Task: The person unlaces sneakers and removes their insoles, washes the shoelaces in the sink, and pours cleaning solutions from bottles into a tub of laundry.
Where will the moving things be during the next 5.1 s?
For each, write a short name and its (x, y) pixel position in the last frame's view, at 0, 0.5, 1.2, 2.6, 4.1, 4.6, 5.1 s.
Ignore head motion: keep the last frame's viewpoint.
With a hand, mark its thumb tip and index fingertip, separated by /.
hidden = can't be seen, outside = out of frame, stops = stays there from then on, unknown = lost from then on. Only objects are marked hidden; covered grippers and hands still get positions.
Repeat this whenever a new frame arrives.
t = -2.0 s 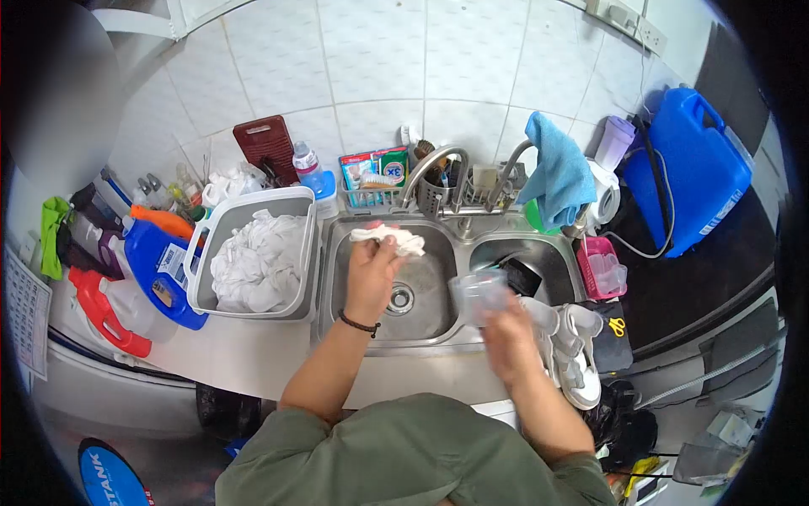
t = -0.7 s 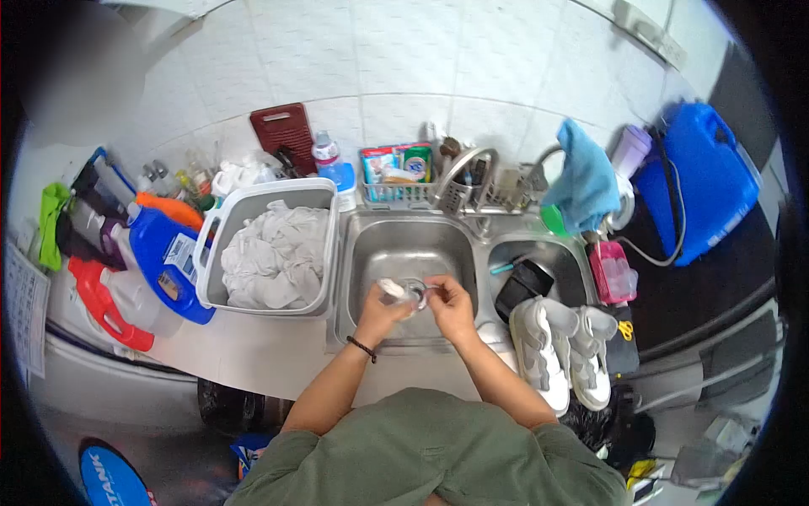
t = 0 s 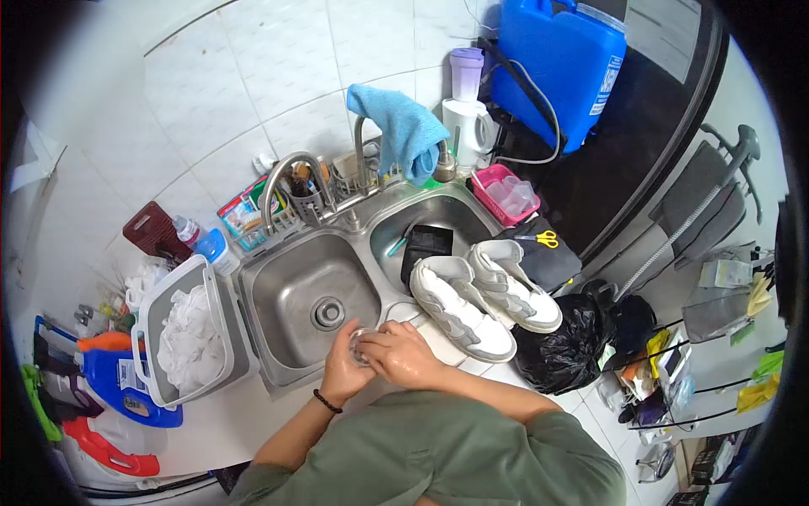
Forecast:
white shoelaces: (362, 347) (304, 383) (247, 416) stops
small clear plastic cup: (363, 348) (351, 363) (246, 416) stops
clear spray bottle: hidden hidden hidden (113, 296) (232, 426) (216, 457) (210, 447)
white spray trigger head with tube: hidden hidden hidden (100, 255) (212, 373) (245, 272) (259, 282)
left hand: (384, 362)/(357, 320) (377, 370)/(340, 324) (265, 420)/(231, 404) (200, 421)/(166, 423) (271, 422)/(232, 403) (244, 457)/(214, 446) (225, 453)/(209, 431)
right hand: (376, 360)/(362, 345) (356, 354)/(353, 349) (161, 281)/(161, 278) (96, 263)/(103, 247) (234, 390)/(223, 373) (235, 285)/(234, 268) (251, 294)/(252, 275)

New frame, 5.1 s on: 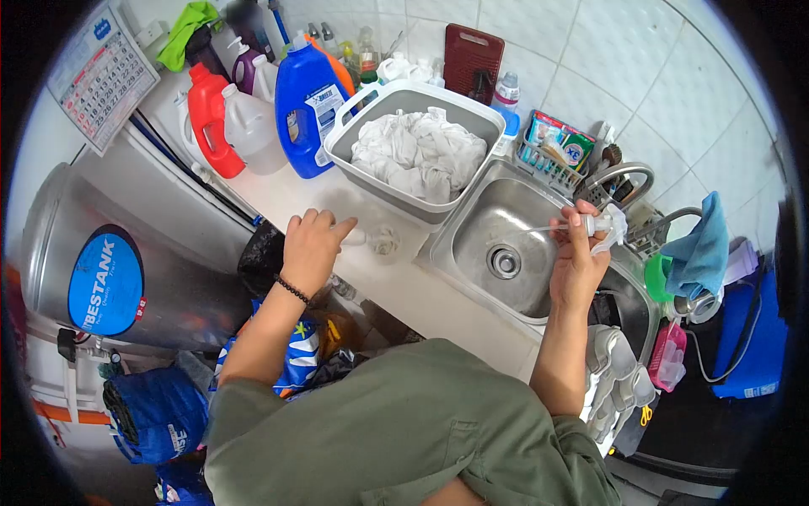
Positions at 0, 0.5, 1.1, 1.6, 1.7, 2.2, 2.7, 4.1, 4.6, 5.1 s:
white shoelaces: (384, 243) (384, 243) (384, 243) (392, 250) (393, 251) (401, 259) (504, 262) (558, 209) (554, 241) (573, 251)
small clear plastic cup: (384, 242) (384, 242) (384, 242) (392, 249) (393, 251) (401, 259) (503, 266) (559, 209) (555, 242) (574, 252)
clear spray bottle: (350, 235) (358, 234) (369, 232) (376, 244) (363, 242) (345, 218) (349, 202) (349, 202) (349, 202) hidden
white spray trigger head with tube: (605, 225) (593, 224) (529, 211) (426, 213) (383, 212) (346, 198) (344, 191) (344, 191) hidden hidden
left hand: (336, 248)/(353, 220) (362, 230)/(378, 221) (368, 243)/(366, 217) (390, 263)/(377, 232) (379, 256)/(363, 229) (363, 227)/(337, 207) (507, 302)/(500, 247) (565, 231)/(561, 194) (560, 264)/(560, 225) (577, 279)/(585, 238)
right hand: (575, 216)/(582, 203) (560, 216)/(564, 204) (491, 203)/(497, 190) (405, 234)/(420, 195) (385, 252)/(396, 202) (395, 279)/(400, 243) (494, 282)/(516, 246) (591, 201)/(597, 205) (563, 244)/(566, 241) (574, 263)/(580, 260)

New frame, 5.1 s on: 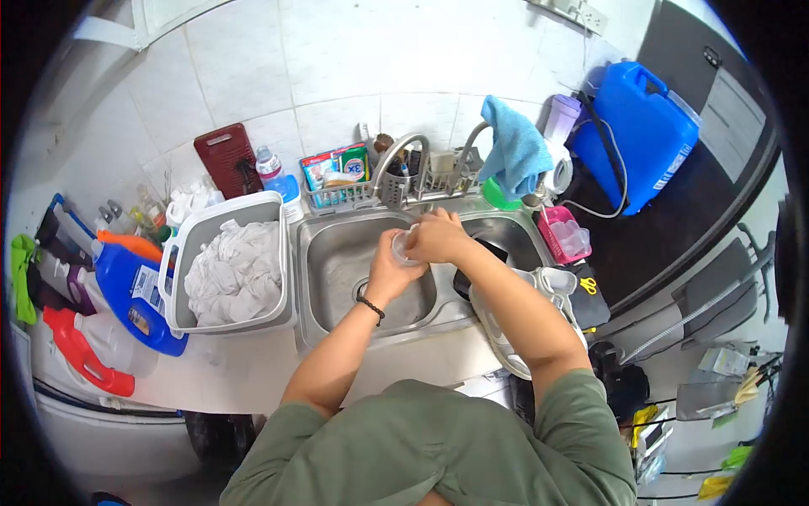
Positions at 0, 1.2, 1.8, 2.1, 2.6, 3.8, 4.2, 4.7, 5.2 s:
white shoelaces: (403, 249) (438, 248) (451, 249) (464, 254) (539, 252) (588, 302) stops
small clear plastic cup: (404, 249) (439, 247) (452, 248) (465, 254) (540, 250) (588, 301) stops
left hand: (423, 266)/(403, 232) (455, 263)/(430, 228) (470, 269)/(454, 232) (483, 275)/(471, 236) (552, 284)/(549, 214) (509, 277)/(496, 269) (492, 300)/(492, 285) (497, 314)/(474, 294) (511, 319)/(503, 306)
right hand: (409, 259)/(414, 251) (450, 233)/(452, 227) (457, 257)/(455, 254) (480, 251)/(479, 248) (547, 267)/(555, 253) (520, 353)/(541, 327) (512, 363)/(540, 329) (514, 361)/(540, 327) (520, 358)/(539, 316)

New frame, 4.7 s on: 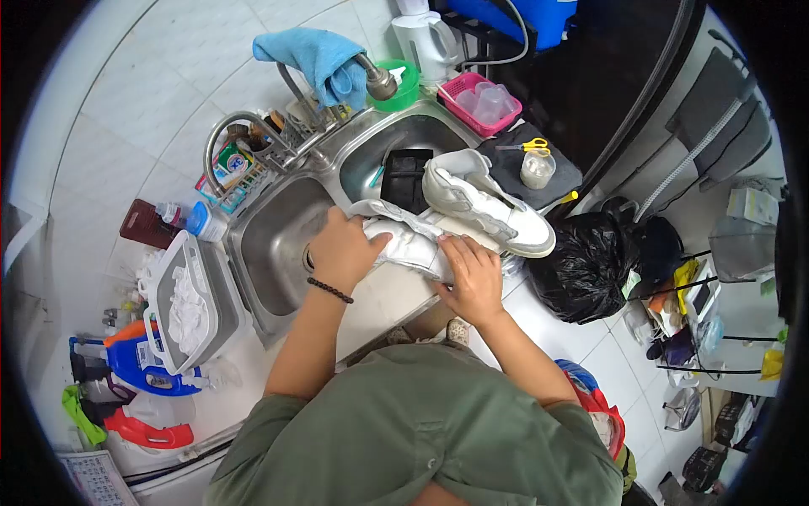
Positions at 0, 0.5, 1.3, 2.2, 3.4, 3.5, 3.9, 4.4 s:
white and grey sneaker: (410, 243) (409, 239) (433, 247) (444, 246) (433, 257) (435, 257) (446, 250) (407, 249)
left hand: (388, 240)/(357, 228) (390, 245)/(373, 234) (364, 265)/(362, 262) (349, 238)/(348, 236) (344, 247)/(343, 240) (342, 247)/(342, 240) (346, 238)/(345, 234) (343, 253)/(331, 236)
right hand: (440, 283)/(443, 237) (438, 281)/(439, 222) (487, 260)/(534, 253) (383, 273)/(388, 250) (382, 262)/(382, 256) (382, 263)/(383, 258) (391, 267)/(387, 260) (378, 278)/(378, 250)

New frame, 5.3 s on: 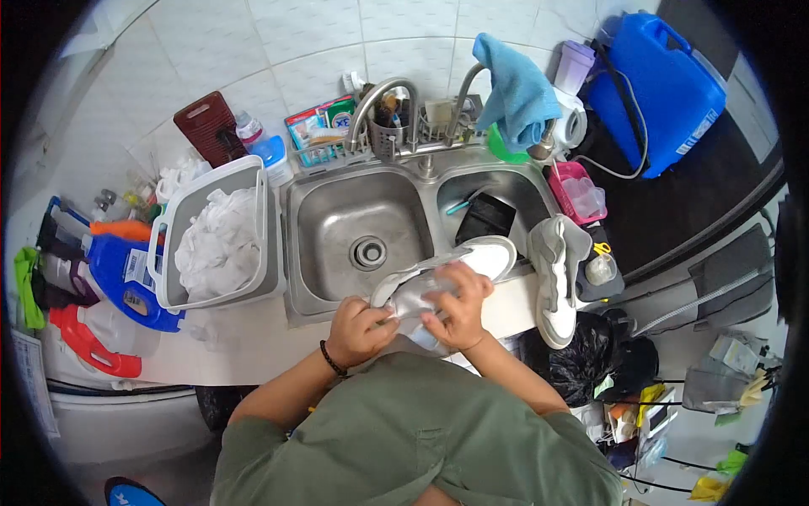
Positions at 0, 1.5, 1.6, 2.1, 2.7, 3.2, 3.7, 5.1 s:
white and grey sneaker: (440, 278) (502, 287) (496, 288) (498, 280) stops
brown spray bottle: hidden hidden hidden (225, 154) (230, 153) (177, 177) (291, 341) (302, 326)
black spray trigger head with tube: (226, 139) (226, 139) (226, 139) (226, 139) (231, 132) (170, 123) (306, 310) (327, 295)
left hand: (393, 331)/(398, 326) (186, 213)/(179, 189) (159, 200)/(154, 181) (160, 177)/(154, 176) (237, 158)/(225, 155) (192, 168)/(192, 151) (317, 344)/(301, 326) (317, 335)/(300, 316)
right hand: (422, 310)/(433, 295) (528, 259)/(542, 260) (506, 254)/(518, 253) (340, 294)/(347, 292) (368, 301)/(375, 301) (334, 276)/(341, 271) (286, 331)/(289, 300) (318, 314)/(318, 282)

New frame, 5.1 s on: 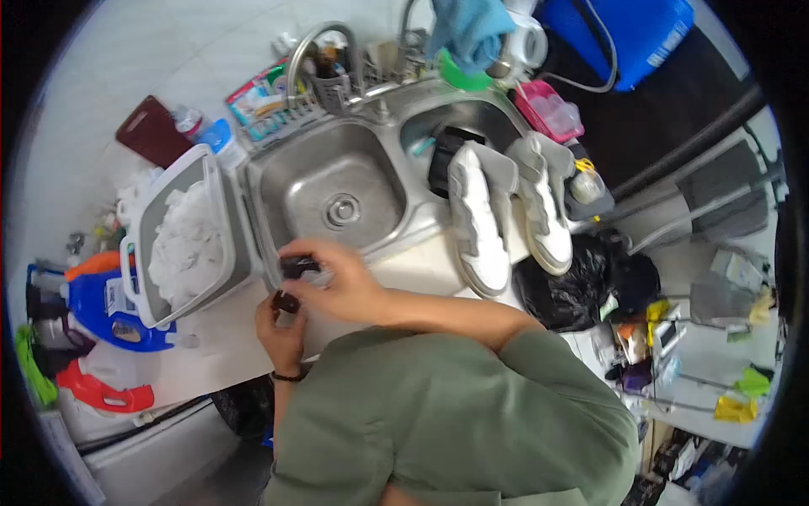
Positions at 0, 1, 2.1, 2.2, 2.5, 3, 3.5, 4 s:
brown spray bottle: (284, 305) (257, 301) (251, 304) stops
black spray trigger head with tube: (300, 266) (320, 224) (337, 215) stops
white plastic jug: (126, 204) (126, 204) (126, 204) (126, 204) (131, 201) (122, 200) (87, 176) (185, 147)
left hand: (302, 310)/(281, 294) (271, 304)/(245, 290) (103, 199)/(105, 199) (112, 206)/(113, 207) (119, 209)/(121, 210) (110, 200)/(107, 206) (67, 170)/(65, 183) (144, 121)/(143, 141)
right hand: (290, 289)/(282, 253) (274, 268)/(272, 239) (335, 253)/(346, 246) (336, 252)/(347, 246) (341, 249)/(347, 242) (341, 249)/(346, 244) (342, 250)/(346, 246) (344, 169)/(348, 167)

